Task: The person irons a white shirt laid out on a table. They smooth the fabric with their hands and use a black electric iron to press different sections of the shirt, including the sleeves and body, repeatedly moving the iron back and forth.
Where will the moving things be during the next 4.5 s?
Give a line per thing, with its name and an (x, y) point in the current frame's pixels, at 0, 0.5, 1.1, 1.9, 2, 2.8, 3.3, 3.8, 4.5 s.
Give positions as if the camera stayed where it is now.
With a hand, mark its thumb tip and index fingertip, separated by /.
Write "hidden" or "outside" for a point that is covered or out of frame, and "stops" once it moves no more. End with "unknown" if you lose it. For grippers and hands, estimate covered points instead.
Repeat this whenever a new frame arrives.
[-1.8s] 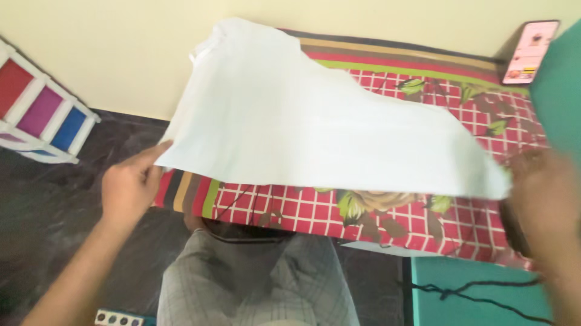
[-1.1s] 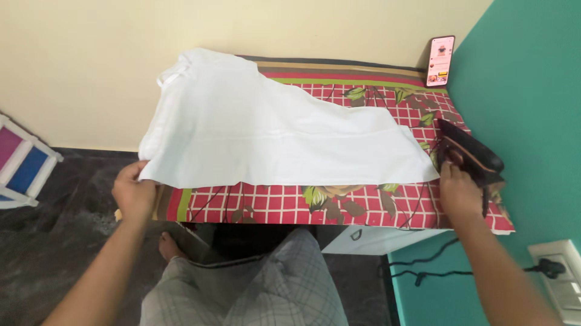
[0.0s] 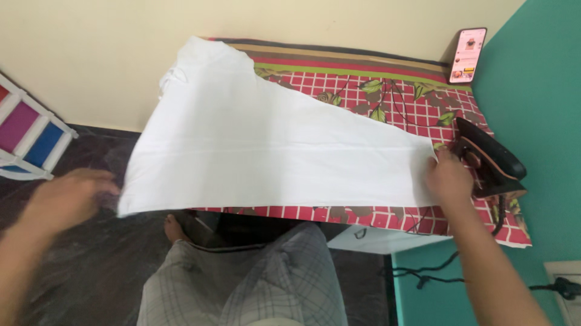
white garment: (254, 145) (268, 148) (251, 140) stops
left hand: (95, 201)/(113, 193) (270, 190)/(274, 179) (285, 183)/(286, 155) (276, 178)/(280, 155) (277, 178)/(280, 155) (275, 177)/(278, 154) (273, 178)/(274, 154) (273, 177)/(272, 154) (271, 176)/(269, 151)
right hand: (431, 160)/(439, 154) (417, 153)/(430, 141) (360, 182)/(368, 161) (343, 207)/(352, 184) (343, 197)/(364, 177) (365, 184)/(371, 183) (434, 280)/(426, 270) (337, 175)/(338, 170) (368, 195)/(374, 191)

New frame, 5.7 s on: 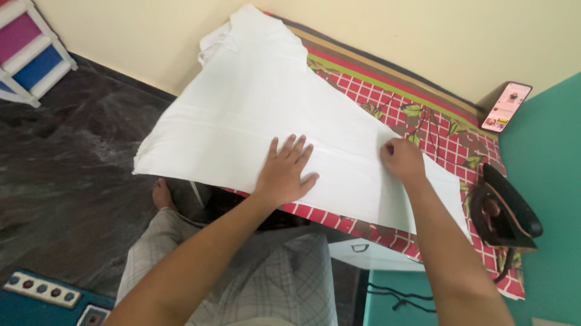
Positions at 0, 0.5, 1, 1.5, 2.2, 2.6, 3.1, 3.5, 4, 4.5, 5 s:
black electric iron: (502, 210) (502, 210) (502, 210) (502, 210) (512, 217) (453, 218) (465, 212) (450, 224) (423, 210) (381, 213) (359, 200)
left hand: (315, 176)/(309, 146) (312, 180)/(306, 150) (314, 179)/(309, 150) (318, 182)/(313, 153) (315, 180)/(312, 151) (317, 183)/(313, 153) (320, 182)/(316, 151) (279, 165)/(271, 135) (167, 140)/(145, 128) (118, 136)/(128, 139) (111, 137)/(93, 151)
right hand: (385, 149)/(388, 150) (428, 274)/(432, 273) (387, 158)/(390, 157) (396, 162)/(402, 165) (482, 225)/(494, 214) (476, 216)/(483, 201) (485, 205)/(489, 192) (467, 217)/(467, 200) (438, 198)/(441, 185) (395, 202)/(387, 187) (369, 186)/(365, 172)

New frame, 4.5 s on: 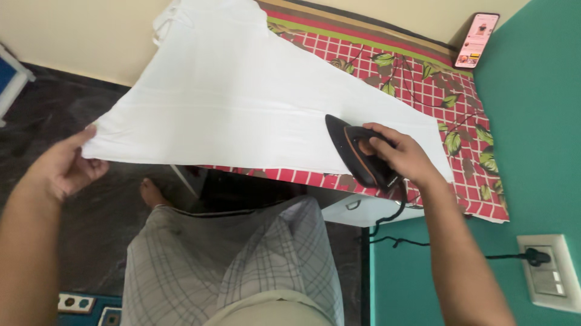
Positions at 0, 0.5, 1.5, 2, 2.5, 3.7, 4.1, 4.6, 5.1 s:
white garment: (250, 100) (246, 100) (252, 95) (259, 98) (257, 102) (252, 86) stops
black electric iron: (361, 154) (338, 145) (267, 138) (301, 136) (413, 148) (389, 111) (361, 95) (339, 81) (320, 68)
left hand: (89, 127)/(100, 130) (83, 130)/(68, 147) (105, 132)/(87, 144) (103, 135)/(84, 141) (98, 140)/(74, 148) (268, 121)/(258, 92) (262, 117)/(249, 90) stops
right hand: (373, 141)/(364, 129) (346, 130)/(341, 118) (270, 123)/(266, 108) (304, 121)/(301, 105) (423, 135)/(434, 136) (396, 92)/(398, 88) (366, 74)/(370, 73) (342, 59)/(347, 55) (320, 46)/(324, 41)

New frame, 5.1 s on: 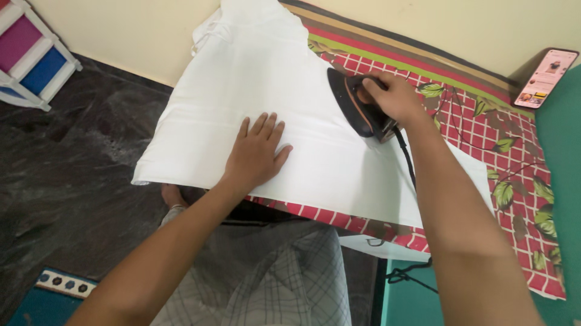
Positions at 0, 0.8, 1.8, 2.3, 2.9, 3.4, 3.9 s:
black electric iron: (361, 106) (368, 111) (403, 165) (468, 203) (456, 184) (438, 163) (420, 149)
left hand: (287, 148)/(279, 123) (282, 142)/(278, 119) (301, 149)/(300, 135) (380, 180)/(376, 152) (228, 123)/(207, 99) (231, 127)/(209, 104) (235, 125)/(213, 103)
right hand: (365, 82)/(370, 74) (372, 91)/(369, 85) (410, 150)/(414, 140) (489, 188)/(503, 188) (475, 168)/(484, 163) (451, 145)/(452, 140) (429, 131)/(430, 123)

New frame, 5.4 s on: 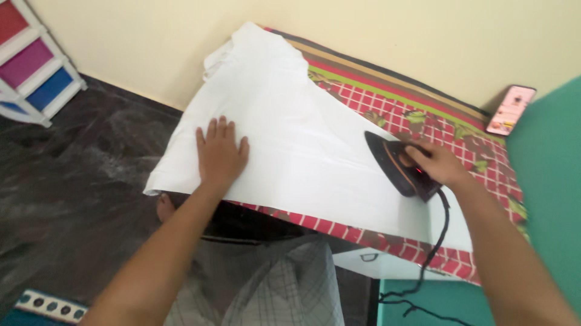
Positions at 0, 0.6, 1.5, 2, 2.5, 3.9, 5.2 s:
white garment: (286, 140) (286, 140) (286, 140) (286, 140) (286, 140) (286, 140) (297, 114)
black electric iron: (402, 167) (385, 214) (463, 203) (418, 173) (405, 164) (532, 237) (513, 231)
left hand: (244, 140)/(230, 122) (298, 131)/(300, 124) (407, 205)/(400, 174) (363, 175)/(353, 148) (363, 172)/(361, 159) (370, 254)/(378, 221) (242, 166)/(250, 140)
right hand: (410, 150)/(407, 144) (399, 205)/(396, 195) (479, 184)/(485, 179) (433, 152)/(434, 147) (414, 140)/(417, 134) (507, 230)/(515, 216) outside

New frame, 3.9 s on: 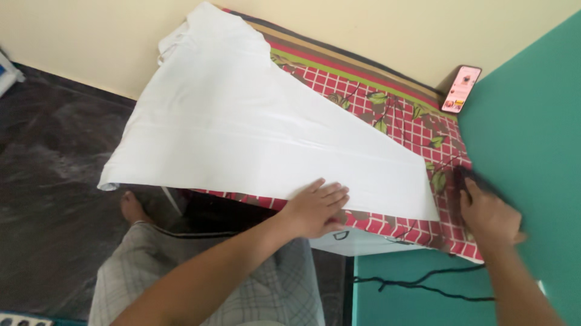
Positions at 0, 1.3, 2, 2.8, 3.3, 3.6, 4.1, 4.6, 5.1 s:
white garment: (247, 127) (257, 94) (285, 113) (271, 128) (264, 139) (259, 135) (264, 138) (260, 135) (274, 133)
black electric iron: (481, 197) (466, 194) (466, 194) (486, 184) (381, 138) (367, 145) (385, 153) (346, 130) (334, 105)
left hand: (341, 228)/(346, 196) (205, 152)/(211, 124) (184, 198)/(212, 171) (160, 236)/(181, 213) (168, 249)/(166, 240) (163, 255)/(161, 249) (153, 256)/(154, 251) (163, 229)/(150, 210) (166, 138)/(173, 138)
right hand: (461, 193)/(467, 180) (548, 43)/(559, 25) (452, 101)/(455, 94) (470, 187)/(483, 188) (396, 122)/(398, 117) (383, 126)/(378, 120) (401, 132)/(400, 127) (363, 107)/(360, 103) (342, 81)/(341, 77)

